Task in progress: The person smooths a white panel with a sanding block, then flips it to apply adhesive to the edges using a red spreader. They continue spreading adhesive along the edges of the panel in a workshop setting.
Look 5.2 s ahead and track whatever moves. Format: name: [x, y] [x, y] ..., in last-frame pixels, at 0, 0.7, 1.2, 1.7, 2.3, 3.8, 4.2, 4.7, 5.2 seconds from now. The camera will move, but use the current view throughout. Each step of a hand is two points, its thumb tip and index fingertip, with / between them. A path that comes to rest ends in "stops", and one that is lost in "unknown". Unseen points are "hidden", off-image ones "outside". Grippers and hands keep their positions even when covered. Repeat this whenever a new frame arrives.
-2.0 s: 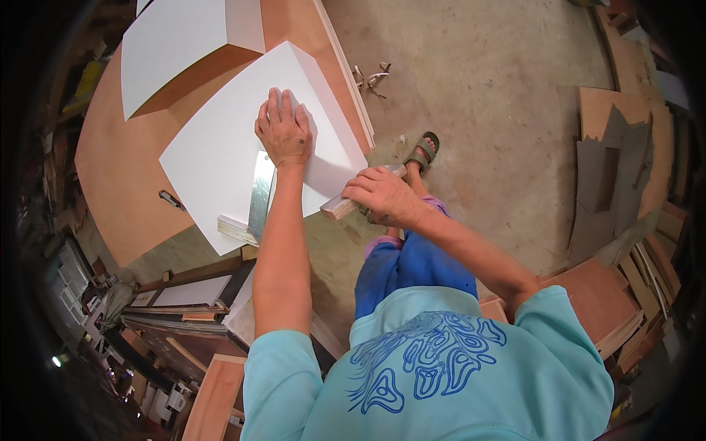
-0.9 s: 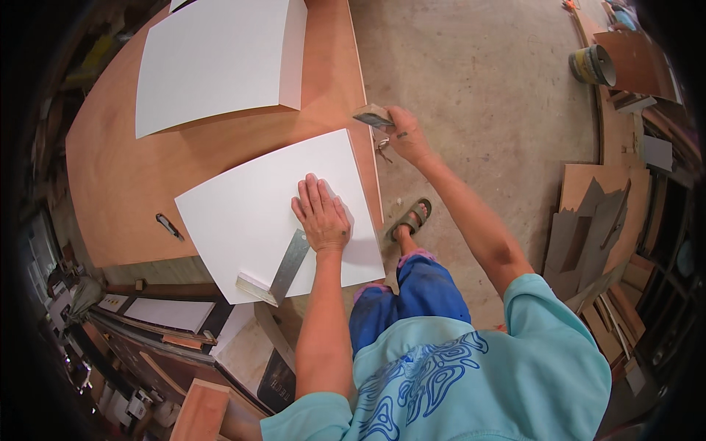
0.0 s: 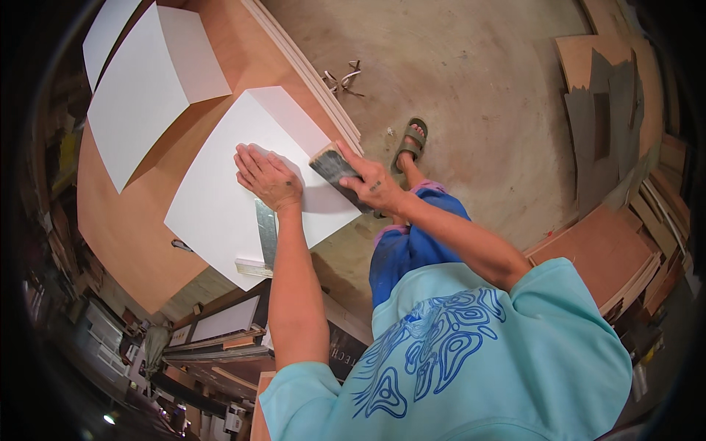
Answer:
dark sanding block: [342, 176] [471, 202] [499, 195] [490, 177] [503, 230] [402, 263] [359, 297] [310, 297] [270, 285]
left hand: [272, 155]/[250, 146] [343, 192]/[318, 172] [281, 132]/[254, 121] [314, 253]/[303, 258] [319, 203]/[320, 190] [288, 241]/[286, 220] [292, 238]/[293, 216] [330, 190]/[336, 159] [322, 198]/[325, 165]
right hand: [346, 183]/[342, 141] [473, 198]/[487, 176] [502, 185]/[493, 182] [494, 169]/[482, 159] [504, 230]/[494, 222] [415, 257]/[401, 240] [383, 302]/[372, 283] [323, 293]/[314, 275] [268, 283]/[287, 270]

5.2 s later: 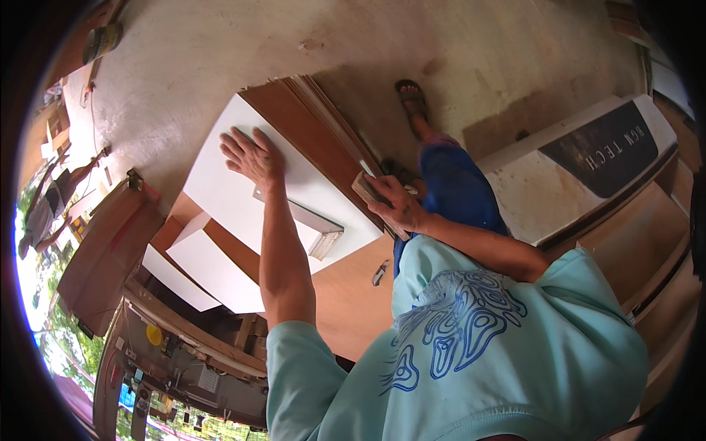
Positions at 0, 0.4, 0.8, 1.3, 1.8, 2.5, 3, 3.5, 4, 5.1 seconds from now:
dark sanding block: [381, 205] [387, 228] [357, 201] [247, 99] [221, 76] [360, 203] [470, 231] [522, 182] [487, 64] hidden
left hand: [256, 130]/[231, 130] [252, 127]/[230, 125] [254, 130]/[234, 128] [268, 137]/[244, 135] [264, 137]/[243, 135] [252, 124]/[233, 121] [345, 169]/[315, 161] [334, 165]/[308, 156] [265, 98]/[244, 94] [210, 166]/[210, 178]
right hand: [371, 207]/[370, 176] [384, 236]/[384, 212] [354, 212]/[355, 188] [245, 104]/[248, 81] [212, 64]/[215, 58] [354, 207]/[353, 182] [473, 209]/[473, 192] [532, 162]/[523, 151] [479, 41]/[469, 34] outside

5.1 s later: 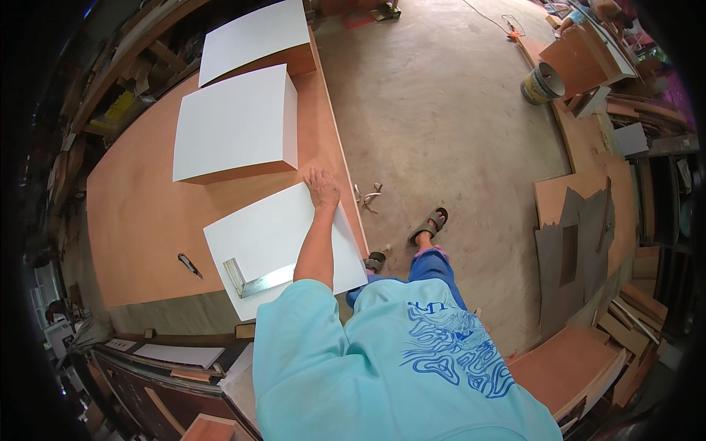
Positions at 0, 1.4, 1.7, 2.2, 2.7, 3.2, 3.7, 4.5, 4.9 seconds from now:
dark sanding block: hidden [420, 115] [380, 98] [326, 95] [312, 99] [310, 93] stops
metal try square: [261, 282] [261, 282] [261, 282] [261, 282] [261, 282] [261, 282] [258, 286] [226, 170] [242, 114]
left hand: [333, 180]/[323, 170] [371, 233]/[377, 239] [371, 224]/[374, 227] [423, 192]/[426, 195] [435, 183]/[443, 187] [430, 237]/[438, 234] [461, 256]/[468, 253] [425, 286]/[432, 284] [442, 241]/[450, 239]
right hand: [475, 318]/[473, 319] [408, 99]/[410, 107] [365, 96]/[368, 89] [314, 97]/[316, 82] [330, 125]/[338, 119] [300, 243]/[289, 242] [293, 270]/[277, 263] [253, 173]/[255, 174] [259, 120]/[264, 120]

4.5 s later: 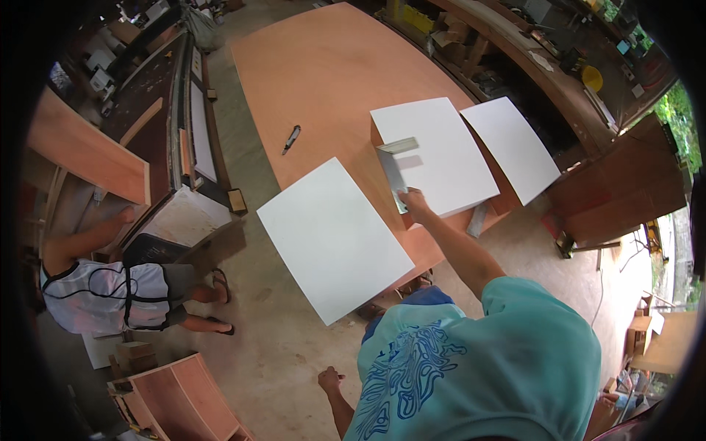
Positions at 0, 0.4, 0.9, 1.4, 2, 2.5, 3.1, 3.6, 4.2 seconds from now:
metal try square: [393, 171] [444, 167] [441, 166] [447, 169] stops
wooden drawer with white front panel: [334, 239] [334, 239] [334, 239] [335, 240] [337, 240] [338, 243] [324, 265] [327, 265] [352, 255]
left hand: [331, 373]/[335, 378] [376, 376]/[380, 382] [397, 373]/[400, 378] [337, 336]/[345, 342] [302, 284]/[319, 282] [295, 282]/[315, 279] [272, 305]/[289, 309] [278, 291]/[292, 288] [310, 269]/[325, 272]
right hand: [394, 196]/[393, 198] [441, 183]/[442, 188] [443, 203]/[446, 195] [399, 226]/[409, 225] [403, 227]/[416, 230] [400, 226]/[409, 232] [392, 249]/[395, 255] [393, 259]/[391, 267] [398, 261]/[393, 270]

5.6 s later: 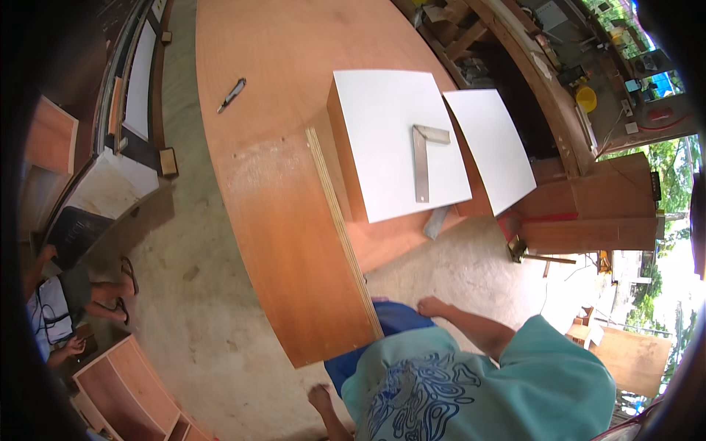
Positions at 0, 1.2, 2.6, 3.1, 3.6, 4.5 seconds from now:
left hand: [317, 384]/[323, 386] [365, 396]/[371, 398] [320, 400]/[321, 404] [312, 386]/[309, 388] [306, 325]/[304, 324] [394, 305]/[391, 304]
right hand: [411, 306]/[413, 306] [319, 147]/[319, 141] [355, 267]/[351, 263] [389, 339]/[395, 336] [406, 340]/[401, 334] [475, 301]/[473, 305]

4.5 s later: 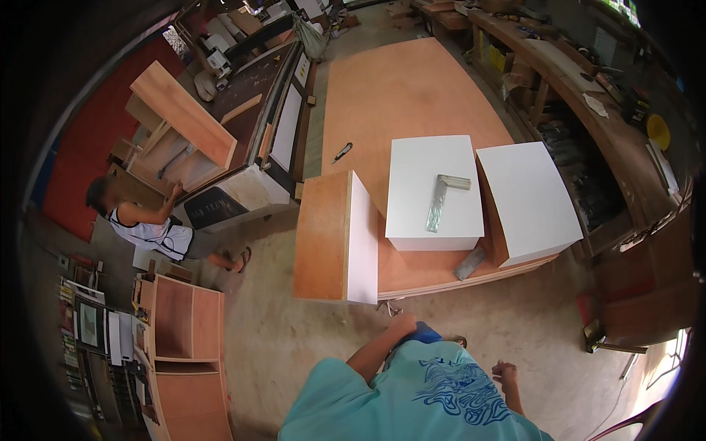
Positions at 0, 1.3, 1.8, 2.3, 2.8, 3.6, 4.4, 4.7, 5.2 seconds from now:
red spreader: hidden hidden hidden hidden hidden [637, 92] [637, 92] [641, 109] [645, 140]
left hand: [408, 329]/[407, 329] [502, 335]/[502, 341] [503, 354]/[500, 359] [546, 398]/[541, 401] [582, 391]/[579, 395] [640, 280]/[637, 285] [616, 184]/[613, 185] [624, 154]/[618, 153] [640, 97]/[643, 91]
right hand: [495, 362]/[493, 366] [525, 248]/[515, 250] [549, 245]/[534, 250] [608, 275]/[590, 282] [620, 264]/[606, 276] [605, 200]/[601, 214] [627, 93]/[627, 89] [630, 85]/[630, 83] [647, 146]/[644, 143]

